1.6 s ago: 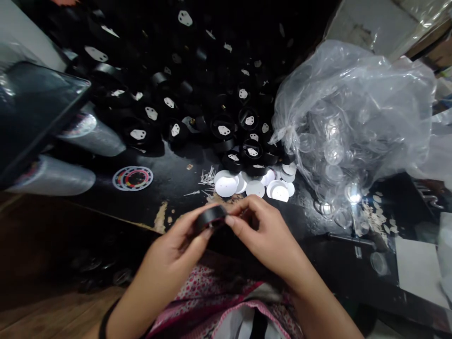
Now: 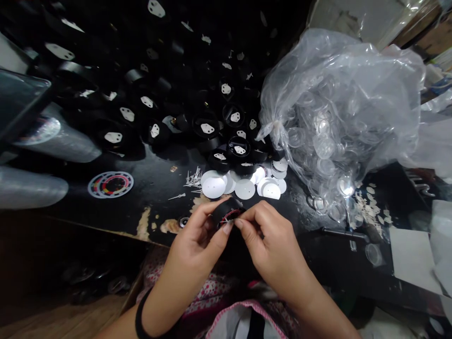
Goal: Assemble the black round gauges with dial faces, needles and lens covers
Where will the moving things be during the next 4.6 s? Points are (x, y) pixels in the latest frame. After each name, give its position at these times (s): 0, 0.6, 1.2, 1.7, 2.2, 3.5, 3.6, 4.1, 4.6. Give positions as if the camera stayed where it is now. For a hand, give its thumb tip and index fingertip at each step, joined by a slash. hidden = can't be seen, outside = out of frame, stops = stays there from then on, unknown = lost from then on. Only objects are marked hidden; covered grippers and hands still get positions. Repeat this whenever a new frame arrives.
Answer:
black round gauge casing: (227, 213) (234, 216) (255, 223) (253, 222) (255, 223) (241, 227) (241, 224) (241, 203) (240, 227)
small white gauge needle: (230, 220) (234, 218) hidden hidden (254, 222) (239, 224) (239, 221) (241, 204) hidden
clear round lens cover: hidden hidden hidden hidden hidden hidden hidden (256, 198) (242, 235)
thin dark hand tool: (344, 233) (350, 233) hidden hidden (333, 227) (340, 228) stops
left hand: (236, 219)/(231, 205) (232, 213)/(237, 208) (256, 220)/(260, 219) (258, 220)/(259, 221) (245, 215)/(256, 216) (252, 218)/(245, 207) (251, 217)/(245, 206) (229, 195)/(243, 193) (252, 228)/(253, 205)
right hand: (240, 218)/(241, 232) (379, 226)/(372, 220) (272, 222)/(261, 238) (257, 227)/(256, 245) (352, 223)/(343, 221) (298, 146)/(296, 125) (294, 144)/(291, 125) (266, 190)/(257, 175) (252, 195)/(246, 219)

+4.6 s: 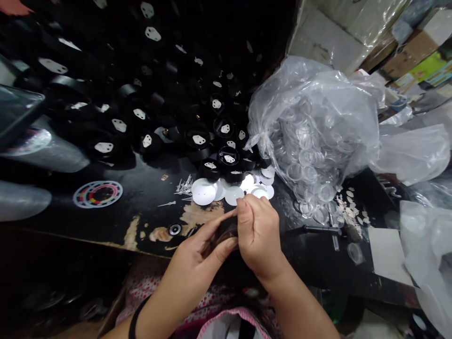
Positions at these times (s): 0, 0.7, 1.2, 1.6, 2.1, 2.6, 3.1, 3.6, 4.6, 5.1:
black round gauge casing: hidden hidden (209, 226) (170, 225) (185, 210) (215, 217) (219, 226) (200, 231) (177, 213) (218, 217)
printed round dial face: hidden hidden hidden (201, 193) (215, 215) (218, 220) (221, 228) (200, 236) (177, 212) (220, 221)
small white gauge needle: hidden hidden hidden hidden hidden hidden hidden hidden (207, 223) (220, 224)
left hand: (240, 231)/(241, 209) (213, 179)/(205, 158) (207, 239)/(205, 205) (167, 223)/(173, 212) (170, 198)/(194, 191) (210, 216)/(215, 202) (212, 225)/(221, 210) (201, 233)/(202, 217) (185, 210)/(190, 199) (222, 223)/(222, 207)
right hand: (239, 199)/(234, 222) (209, 220)/(209, 233) (213, 211)/(211, 210) (200, 198)/(202, 182) (214, 217)/(211, 207) (222, 212)/(227, 213) (225, 219)/(234, 221) (207, 223)/(209, 220) (212, 222)/(212, 229) (230, 224)/(228, 235)

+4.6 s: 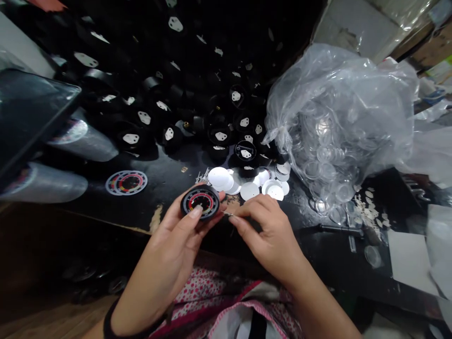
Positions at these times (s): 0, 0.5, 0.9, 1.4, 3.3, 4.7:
black round gauge casing: (201, 203) (239, 210) (236, 215) (228, 207) hidden (256, 218)
printed round dial face: (201, 202) (240, 214) (235, 211) (228, 207) hidden (256, 218)
small white gauge needle: (228, 215) (240, 217) (238, 224) (229, 209) hidden (257, 219)
thin dark hand tool: (341, 229) (341, 229) (341, 229) (335, 228) (351, 231) (349, 234)
left hand: (208, 201)/(212, 191) (242, 216)/(242, 201) (243, 221)/(240, 209) (235, 209)/(233, 202) unknown
right hand: (232, 215)/(232, 221) (250, 217)/(249, 228) (249, 222)/(252, 239) (333, 223)/(334, 238) (365, 231)/(354, 224) (307, 182)/(304, 172)

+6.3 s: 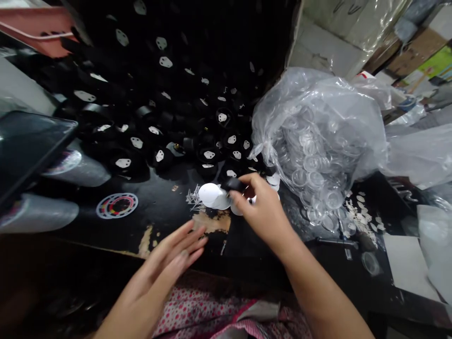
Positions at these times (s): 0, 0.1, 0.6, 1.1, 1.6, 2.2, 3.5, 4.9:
black round gauge casing: (235, 186) (211, 213) (202, 230) (217, 222) (229, 226) (228, 233) hidden (217, 221)
printed round dial face: (241, 205) (241, 205) (241, 205) (235, 232) (232, 226) (231, 236) hidden (218, 222)
right hand: (228, 196)/(230, 188) (215, 222)/(214, 211) (242, 206)/(242, 198) (236, 226)/(239, 230) (236, 219)/(244, 225) (233, 228)/(246, 235) (204, 217)/(207, 219) (224, 227)/(224, 233)

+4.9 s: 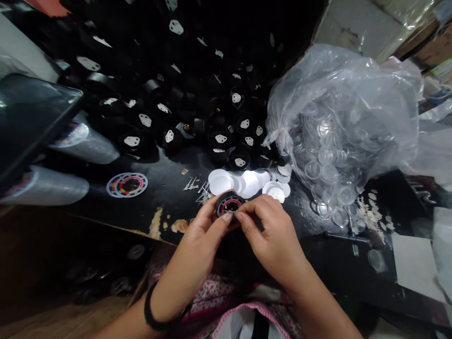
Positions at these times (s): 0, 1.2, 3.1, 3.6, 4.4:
black round gauge casing: (230, 207) (239, 219) (264, 220) (262, 219) (257, 210)
printed round dial face: (230, 208) (239, 219) (264, 220) (262, 222) (257, 210)
small white gauge needle: (232, 213) (240, 220) (263, 220) (261, 216) (257, 210)
left hand: (230, 207)/(228, 192) (240, 215)/(244, 210) (260, 212)/(265, 212) (263, 215)/(263, 209) (257, 205)/(261, 204)
right hand: (238, 214)/(237, 220) (350, 222)/(343, 225) (366, 231)/(357, 226) (268, 218)/(266, 224) (301, 180)/(297, 171)

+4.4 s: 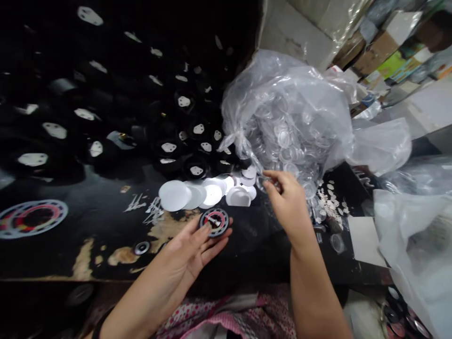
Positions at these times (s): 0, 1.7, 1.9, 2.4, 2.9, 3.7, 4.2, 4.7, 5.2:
black round gauge casing: (196, 169) (196, 169) (196, 169) (196, 169) (188, 196) (170, 258) (108, 241) (151, 231) (192, 238)
printed round dial face: hidden hidden hidden hidden hidden hidden (201, 203) (186, 231) (195, 240)
left hand: (212, 218)/(220, 215) (122, 116)/(85, 90) (136, 123)/(105, 105) (145, 143)/(125, 130) (204, 180)/(203, 159) (171, 259)/(174, 227) (81, 230)/(116, 215) (127, 220)/(169, 212) (181, 238)/(190, 216)

